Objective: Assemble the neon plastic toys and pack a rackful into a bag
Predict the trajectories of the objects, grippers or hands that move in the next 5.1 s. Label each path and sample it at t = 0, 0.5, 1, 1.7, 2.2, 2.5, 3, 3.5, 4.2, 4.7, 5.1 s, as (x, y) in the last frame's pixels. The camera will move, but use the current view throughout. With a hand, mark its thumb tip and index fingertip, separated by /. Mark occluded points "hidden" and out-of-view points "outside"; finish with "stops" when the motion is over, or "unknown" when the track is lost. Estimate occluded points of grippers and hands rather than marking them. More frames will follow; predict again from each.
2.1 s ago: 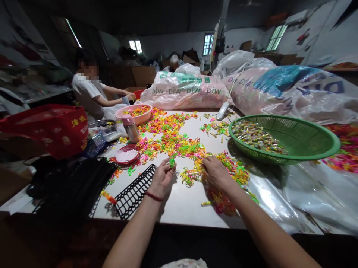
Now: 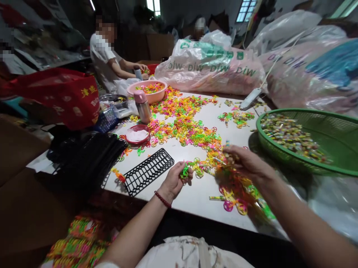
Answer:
green toy bicycle: (185, 171) (188, 189) (195, 194) (196, 193) (197, 192) (197, 190) (204, 190) (264, 169) hidden hidden hidden
left hand: (187, 163)/(188, 166) (189, 177)/(187, 181) (195, 184)/(192, 185) (192, 185)/(190, 187) (191, 185)/(192, 186) (190, 186)/(190, 186) (197, 178)/(198, 184) (186, 138)/(183, 139) (183, 150)/(182, 151) (188, 153)/(184, 159) (168, 140)/(169, 143)
right hand: (223, 149)/(226, 153) (205, 191)/(202, 188) (206, 197)/(204, 200) (204, 196)/(202, 197) (202, 197)/(204, 201) (202, 197)/(203, 201) (207, 194)/(206, 193) (262, 174)/(264, 161) (209, 188)/(206, 187) (203, 198)/(196, 192) (210, 200)/(204, 194)

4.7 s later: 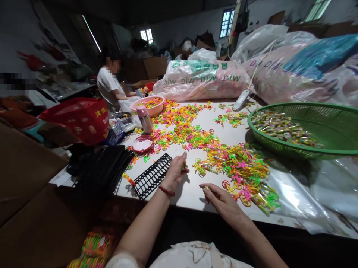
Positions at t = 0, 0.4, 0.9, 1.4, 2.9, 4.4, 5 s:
pink toy bicycle with yellow wheels: hidden hidden hidden hidden hidden (199, 189) (205, 194)
left hand: (187, 153)/(185, 159) (169, 145)/(171, 147) (156, 150)/(155, 149) (161, 147)/(158, 147) (177, 147)/(176, 144) (198, 179)/(198, 183) (203, 183)/(204, 188)
right hand: (203, 189)/(198, 187) (211, 191)/(206, 188) (205, 192)/(201, 191) (202, 195)/(198, 194) (207, 195)/(200, 194) (207, 194)/(205, 191) (210, 194)/(209, 202)

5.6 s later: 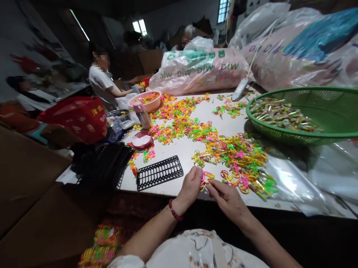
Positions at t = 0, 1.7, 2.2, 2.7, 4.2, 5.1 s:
black plastic rack: (160, 173) (160, 173) (160, 173) (160, 173) (162, 171) (192, 173)
orange and yellow toy bicycle: hidden hidden (204, 176) (207, 180) (190, 179) (180, 165)
orange toy with candy tube: (134, 170) (134, 170) (134, 170) (134, 170) (136, 170) (163, 171)
right hand: (209, 184)/(209, 192) (217, 175)/(211, 175) (222, 176)/(221, 174) (218, 178)/(216, 178) (187, 185)/(186, 184) (175, 171)/(176, 170)

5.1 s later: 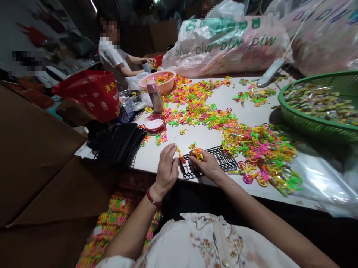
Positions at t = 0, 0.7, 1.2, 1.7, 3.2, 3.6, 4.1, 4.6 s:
black plastic rack: (210, 161) (210, 160) (215, 160) (195, 161) (194, 156) (194, 155) (192, 156) (192, 153)
orange and yellow toy bicycle: (196, 153) (188, 156) hidden hidden hidden hidden hidden hidden
left hand: (177, 162)/(179, 150) (182, 156)/(185, 145) (190, 159)/(192, 153) (174, 159)/(175, 151) (176, 162)/(179, 148) (178, 161)/(180, 149) (167, 158)/(167, 143) (178, 164)/(179, 148)

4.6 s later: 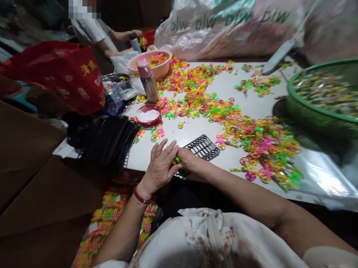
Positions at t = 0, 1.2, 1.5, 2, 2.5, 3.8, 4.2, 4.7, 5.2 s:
black plastic rack: (196, 153) (193, 160) (201, 155) (202, 155) (203, 156) (202, 158) (203, 155) stops
pink and yellow toy bicycle: hidden (200, 143) (181, 153) (179, 159) (184, 154) hidden hidden hidden hidden
yellow toy bicycle with magenta wheels: (249, 170) (249, 170) (249, 170) (249, 170) (246, 168) (199, 147) (188, 149) (186, 149) (189, 152)
left hand: (179, 165)/(180, 147) (175, 160)/(178, 157) (175, 161)/(177, 154) (179, 164)/(183, 149) (185, 160)/(186, 146) (181, 159)/(190, 148) (181, 159)/(191, 147) (185, 156)/(190, 141) (186, 154)/(190, 144)
right hand: (173, 164)/(169, 159) (196, 149)/(195, 148) (177, 157)/(177, 158) (176, 162)/(173, 159) (238, 174)/(237, 171) (192, 152)/(191, 152) (187, 152)/(184, 153) stops

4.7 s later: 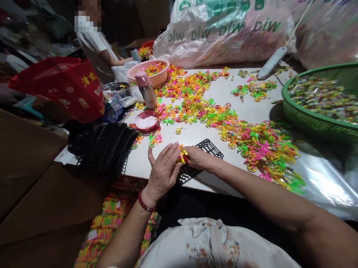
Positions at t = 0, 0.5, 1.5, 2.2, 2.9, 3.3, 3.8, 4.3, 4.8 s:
black plastic rack: (199, 159) (199, 160) (205, 165) (204, 164) (205, 165) (206, 163) (206, 163) (208, 164) (206, 162)
yellow toy bicycle with magenta wheels: (183, 155) (186, 158) (197, 163) (195, 159) hidden hidden hidden hidden hidden
pink toy bicycle with green wheel: hidden hidden (269, 150) (202, 147) (203, 145) (197, 148) (195, 156) stops
pink toy bicycle with yellow wheels: hidden hidden hidden (251, 173) (251, 173) (251, 173) (251, 173) (251, 177) (231, 160)
left hand: (181, 163)/(185, 148) (182, 160)/(186, 150) (190, 159)/(192, 154) (188, 159)/(195, 152) (188, 159)/(196, 151) (188, 160)/(195, 150) (191, 159)/(199, 147) (194, 162)/(200, 148) (196, 163)/(200, 153)
right hand: (184, 159)/(179, 158) (183, 160)/(179, 158) (274, 145)/(267, 144) (197, 153)/(200, 155) (197, 151)/(199, 150) (191, 151)/(193, 154) (195, 158)/(190, 158) (242, 166)/(236, 163) (224, 162)/(220, 161)

